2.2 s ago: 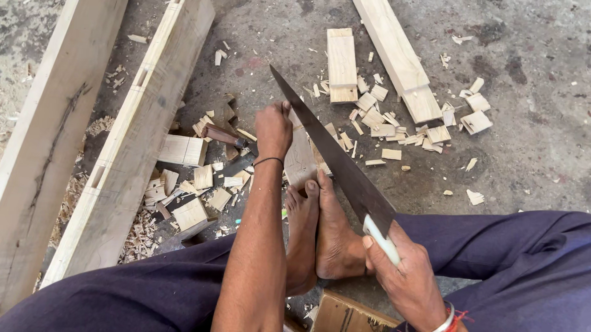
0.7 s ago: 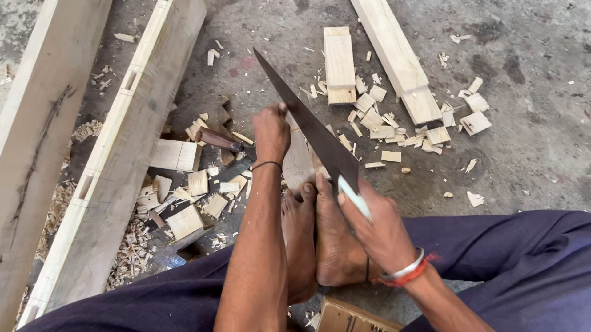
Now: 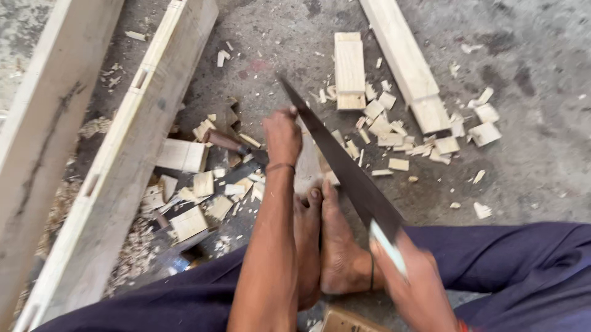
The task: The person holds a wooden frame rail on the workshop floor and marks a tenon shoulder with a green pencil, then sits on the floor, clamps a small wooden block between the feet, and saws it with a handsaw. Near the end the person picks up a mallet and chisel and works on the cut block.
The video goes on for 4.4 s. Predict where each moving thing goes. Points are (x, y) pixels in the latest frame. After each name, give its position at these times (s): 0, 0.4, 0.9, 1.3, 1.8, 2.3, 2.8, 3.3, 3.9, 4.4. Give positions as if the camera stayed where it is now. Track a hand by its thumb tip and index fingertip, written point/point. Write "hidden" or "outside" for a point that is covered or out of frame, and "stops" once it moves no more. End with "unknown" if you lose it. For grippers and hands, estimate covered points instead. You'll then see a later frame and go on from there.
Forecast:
handsaw with white handle: (349, 175) (328, 142) (364, 198) (341, 178) (329, 163) (319, 158) (310, 139) (304, 134) (322, 161) (310, 149)
left hand: (295, 113)/(297, 114) (290, 112)/(294, 114) (292, 108)/(291, 115) (288, 109)/(287, 117) (284, 110)/(286, 114) (282, 116)/(287, 114) (280, 114)/(282, 118) stops
right hand: (376, 241)/(375, 219) (347, 202)/(350, 193) (393, 275)/(390, 248) (370, 251)/(369, 232) (358, 221)/(359, 214) (341, 212)/(344, 203) (333, 198)/(333, 197) (326, 193)/(326, 190) (349, 227)/(353, 224) (333, 207)/(332, 211)

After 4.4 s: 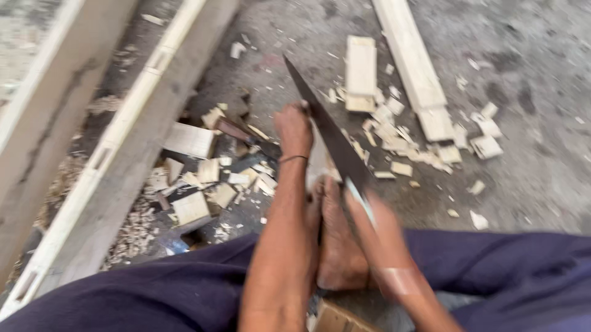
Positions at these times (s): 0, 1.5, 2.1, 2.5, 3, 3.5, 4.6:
handsaw with white handle: (336, 144) (378, 213) (366, 201) (384, 224) (377, 206) (334, 142) (326, 140)
right hand: (355, 202)/(352, 207) (408, 268)/(402, 274) (395, 257)/(387, 259) (415, 286)/(407, 286) (398, 278)/(391, 260) (361, 204)/(354, 214) (345, 200)/(336, 203)

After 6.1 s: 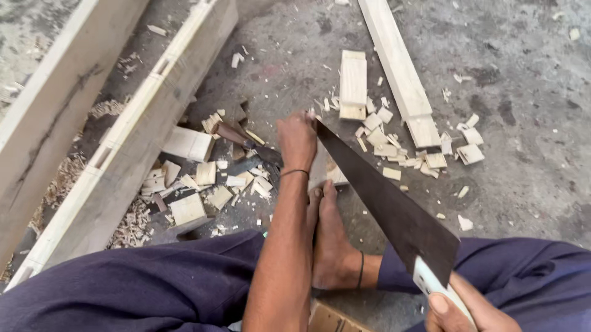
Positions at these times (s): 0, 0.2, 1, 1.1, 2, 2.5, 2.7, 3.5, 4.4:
handsaw with white handle: (393, 210) (373, 186) (358, 177) (386, 199) (374, 186) (374, 167) (353, 162) (406, 201) (463, 198)
small pencil-marked wooden block: (319, 163) (318, 164) (317, 162) (319, 163) (325, 162) (323, 164) (323, 166) (318, 163) (309, 154)
left hand: (313, 113)/(309, 122) (311, 114)/(306, 124) (307, 114)/(301, 123) (307, 113)/(303, 122) (318, 115)/(312, 125) (325, 116)/(322, 122) (319, 115)/(314, 123) (309, 112)/(305, 121) (296, 109)/(290, 118)
right hand: (446, 298)/(454, 270) (415, 265)/(406, 234) (396, 258)/(388, 230) (432, 284)/(422, 250) (408, 253)/(398, 225) (397, 235)/(389, 230) (382, 229)/(376, 218) (440, 264)/(429, 237) (474, 311)/(469, 284)

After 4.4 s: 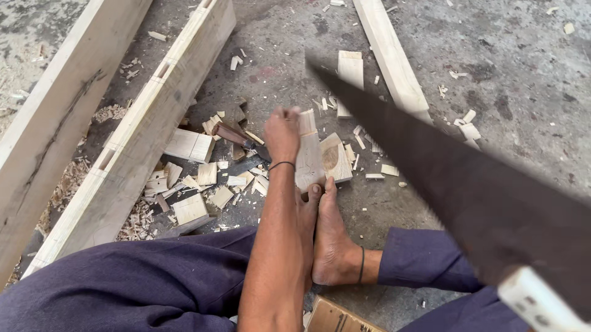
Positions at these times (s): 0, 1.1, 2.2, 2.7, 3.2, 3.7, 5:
handsaw with white handle: (462, 189) (330, 184) (327, 162) (315, 159) (315, 162) (323, 153) (305, 146)
small pencil-marked wooden block: (308, 152) (298, 152) (302, 158) (299, 154) (298, 155) (306, 158) (295, 156)
left hand: (294, 108)/(289, 117) (277, 118)/(276, 126) (281, 115)/(278, 121) (277, 113)/(278, 124) (275, 113)/(275, 125) (280, 113)/(279, 121) (273, 114)/(273, 126)
right hand: (476, 301)/(470, 275) (351, 249)/(350, 257) (343, 212)/(345, 220) (333, 214)/(337, 207) (333, 204)/(334, 194) (341, 207)/(345, 200) (331, 206)/(329, 203)

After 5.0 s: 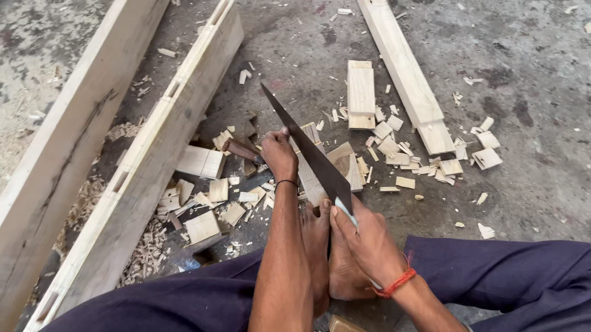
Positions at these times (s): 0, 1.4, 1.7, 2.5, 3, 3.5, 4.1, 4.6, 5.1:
handsaw with white handle: (319, 163) (316, 160) (349, 194) (330, 182) (348, 197) (356, 201) (382, 169) (388, 175) (391, 169)
small pencil-marked wooden block: (307, 170) (311, 172) (313, 170) (313, 173) (312, 168) (318, 164) (310, 130) (328, 149) (320, 162)
left hand: (284, 128)/(284, 140) (286, 129)/(286, 140) (288, 129)/(287, 138) (284, 129)/(286, 139) (283, 130)/(290, 143) (324, 154)/(307, 150) (319, 138)/(291, 115) (333, 134)/(314, 117) (316, 130)/(310, 129)
right hand: (347, 225)/(345, 220) (351, 224)/(349, 208) (379, 255)/(381, 244) (354, 239)/(355, 231) (375, 262)/(376, 241) (392, 272)/(389, 247) (407, 243)/(396, 241) (417, 235)/(407, 247) (418, 240)/(408, 232)

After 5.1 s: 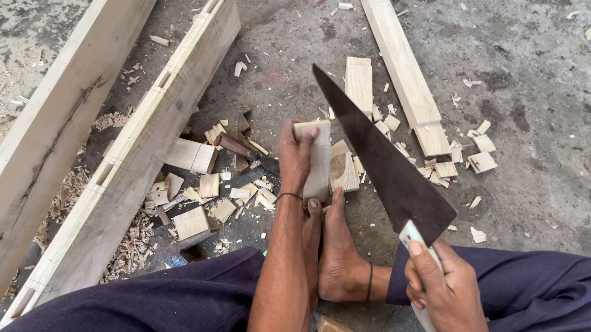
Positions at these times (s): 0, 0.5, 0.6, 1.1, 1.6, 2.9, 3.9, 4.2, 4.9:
handsaw with white handle: (388, 171) (366, 182) (365, 182) (354, 188) (340, 199) (333, 191) (335, 224) (325, 171) (347, 218)
small pencil-marked wooden block: (316, 160) (308, 167) (307, 167) (303, 167) (303, 172) (296, 172) (293, 173) (299, 177) (301, 175)
left hand: (312, 127)/(306, 125) (297, 128)/(293, 127) (296, 129)/(292, 130) (290, 129)/(288, 135) (295, 123)/(290, 129) (292, 125)/(287, 128) (281, 123)/(276, 132) (285, 125)/(278, 133) (284, 127)/(283, 135)
right hand: (413, 243)/(402, 235) (390, 255)/(387, 237) (388, 254)/(383, 237) (379, 259)/(376, 237) (364, 268)/(369, 237) (359, 255)/(354, 233) (364, 306)/(368, 273) (339, 217)/(335, 204) (374, 296)/(375, 268)

